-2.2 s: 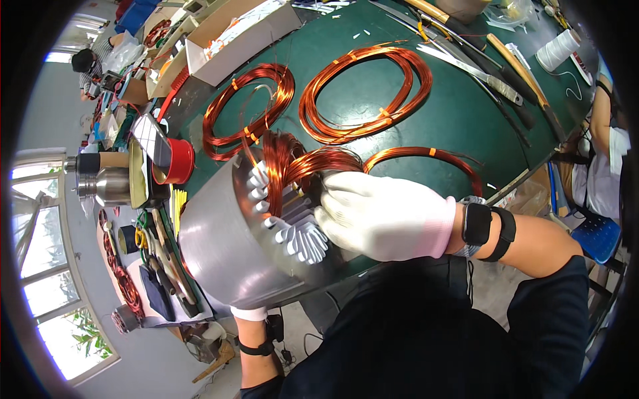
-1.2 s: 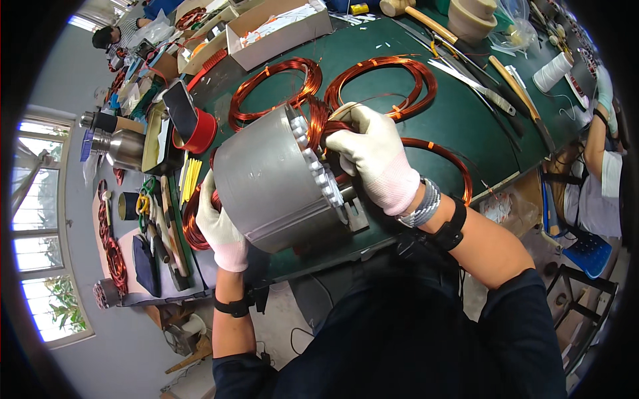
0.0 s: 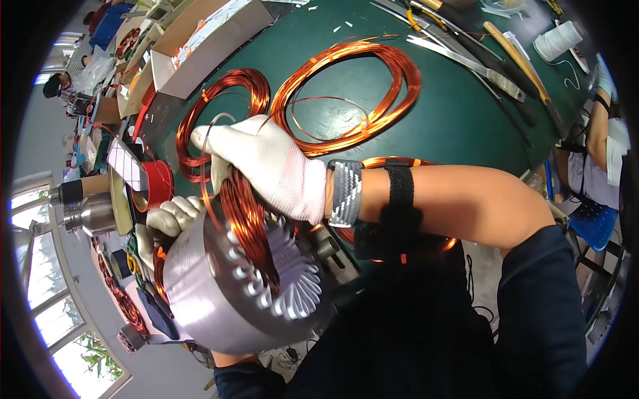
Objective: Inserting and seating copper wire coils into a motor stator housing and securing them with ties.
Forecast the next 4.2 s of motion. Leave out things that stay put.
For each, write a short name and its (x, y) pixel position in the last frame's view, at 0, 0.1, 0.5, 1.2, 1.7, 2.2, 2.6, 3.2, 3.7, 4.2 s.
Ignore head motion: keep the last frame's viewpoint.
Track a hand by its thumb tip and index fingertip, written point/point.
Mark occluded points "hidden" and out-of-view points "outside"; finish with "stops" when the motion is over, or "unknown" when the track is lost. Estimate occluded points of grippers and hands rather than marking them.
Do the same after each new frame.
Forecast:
copper winding bundle: (243, 211) (251, 207) (267, 242) stops
long steel scissors: (474, 68) (474, 68) (474, 68) (474, 68) (474, 68) (474, 68) (468, 66) (430, 173) (402, 203) (397, 213)
left hand: (133, 234)/(167, 200) (125, 252)/(152, 215) (268, 289)/(261, 274) (296, 286)/(254, 268) (295, 278)/(273, 262) (264, 300)/(256, 286) (248, 295)/(242, 285) (209, 357)/(201, 299) (206, 357)/(203, 304) (216, 351)/(206, 305)
right hand: (198, 134)/(211, 182) (200, 145)/(204, 182) (332, 264)/(309, 235) (367, 255)/(355, 233) (350, 270)/(332, 228) (407, 245)/(391, 200) (500, 84)/(501, 79) (464, 196)/(462, 168) (446, 215)/(447, 188) (443, 214)/(435, 189)

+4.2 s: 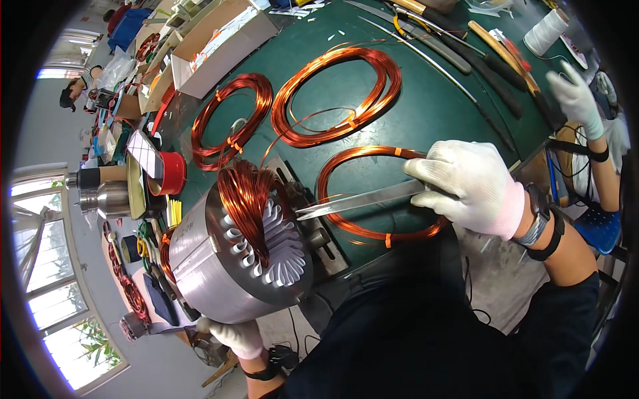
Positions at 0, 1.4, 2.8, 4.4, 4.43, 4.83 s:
long steel scissors: (379, 197) hidden (448, 70) (436, 77) (437, 78) (434, 73)
black-handled metal pressing tool: (459, 88) (459, 88) (459, 88) hidden hidden (460, 105)
left hand: (207, 320)/(206, 280) (246, 314)/(234, 299) (255, 274)/(242, 260) (247, 267)/(236, 255) stops
right hand: (423, 197)/(411, 171) (326, 239)/(318, 232) (466, 93)/(461, 75) (491, 113)/(496, 115) (486, 116)/(491, 117) (464, 132)/(468, 140)

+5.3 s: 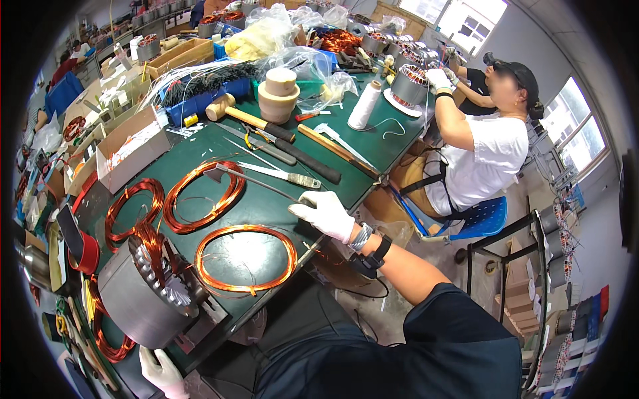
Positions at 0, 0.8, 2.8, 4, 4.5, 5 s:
black-handled metal pressing tool: (275, 191) (274, 190) (205, 244) hidden (207, 238) (209, 234)
left hand: (152, 347)/(144, 337) (151, 348)/(140, 337) (177, 349)/(171, 343) (181, 330)/(159, 312) (182, 356)/(166, 347) (164, 367)/(150, 364)
right hand: (290, 209)/(300, 211) (291, 208)/(300, 210) (232, 237)/(243, 213) (227, 241)/(241, 214) (231, 231)/(251, 205) (232, 225)/(255, 203)

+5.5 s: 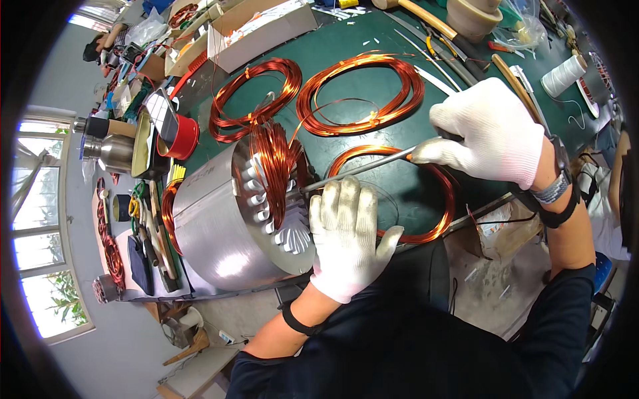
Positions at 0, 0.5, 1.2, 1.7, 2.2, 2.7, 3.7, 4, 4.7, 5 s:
black-handled metal pressing tool: (377, 164) (386, 167) (381, 168) (372, 162) (383, 162) (398, 162) hidden hidden hidden (392, 179)
yellow slot wedge strip: hidden hidden hidden hidden hidden hidden (216, 329) (282, 309) (236, 223) (245, 220)
left hand: (391, 230)/(369, 186) (391, 229)/(367, 189) (383, 248)/(373, 212) (254, 269)/(248, 263) (274, 257)/(262, 239) (225, 242)/(215, 223) (222, 328)/(207, 310) (248, 318)/(237, 303) (222, 232)/(229, 230) (227, 227)/(234, 226)
right hand: (419, 157)/(455, 133) (431, 162)/(467, 135) (421, 163)/(456, 139) (410, 157)/(447, 136) (421, 157)/(425, 142) (379, 190)/(401, 131) (365, 274)/(391, 236) (331, 304)/(325, 294) (371, 178)/(419, 150) (387, 179)/(412, 159)

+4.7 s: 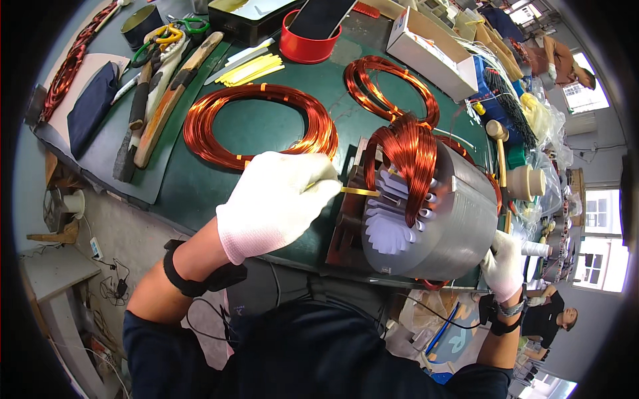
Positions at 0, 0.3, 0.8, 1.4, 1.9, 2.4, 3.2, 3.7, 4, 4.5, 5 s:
black-handled metal pressing tool: hidden (461, 246) (460, 228) (463, 229) (513, 172) (456, 123) (492, 221) (484, 242) stops
yellow slot wedge strip: (359, 192) (356, 193) (357, 184) (356, 181) (342, 178) hidden hidden hidden hidden hidden hidden
thin tied copper wire coil: (432, 277) (432, 277) (432, 277) (432, 277) (432, 277) (432, 277) (432, 277) (432, 277) (433, 256) (444, 287) (434, 285)
left hand: (330, 184)/(325, 186) (334, 182)/(322, 183) (352, 181)/(330, 177) (346, 178)/(333, 181) (339, 177)/(315, 184) (335, 179)/(327, 179) (276, 175)/(273, 172) (264, 198)/(272, 188) (317, 275)/(334, 273) (420, 298)/(419, 283) (406, 270)/(387, 276)
right hand: (471, 242)/(479, 241) (462, 245)/(473, 243) (468, 238)/(478, 237) (477, 241)/(488, 244) (513, 213)/(510, 208) (472, 167)/(487, 157) (489, 239)/(485, 241) (412, 290)/(432, 278) (413, 286)/(423, 280) (464, 279)/(470, 271) (456, 277)/(450, 275)

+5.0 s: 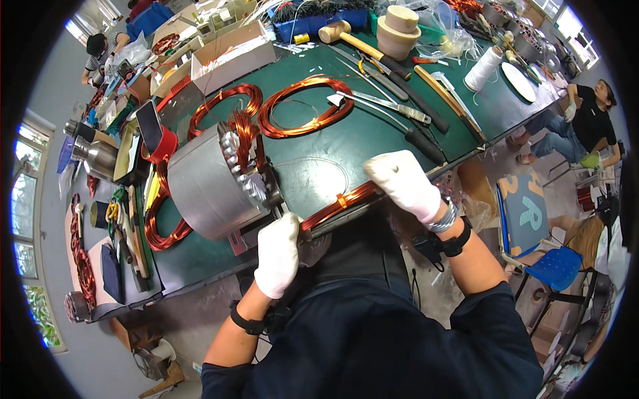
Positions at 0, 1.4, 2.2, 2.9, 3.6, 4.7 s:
thin tied copper wire coil: (339, 206) (301, 206) (320, 201) (340, 201) (318, 197) (355, 207)
left hand: (293, 217)/(302, 232) (219, 235)/(252, 247) (262, 237)/(272, 246) (289, 244)/(303, 253) (252, 238)/(276, 249) (324, 256)/(330, 256)
right hand: (361, 180)/(364, 182) (333, 250)/(322, 215) (337, 221)/(335, 210) (336, 231)/(343, 224) (342, 220)/(339, 217) (353, 229)/(352, 225)

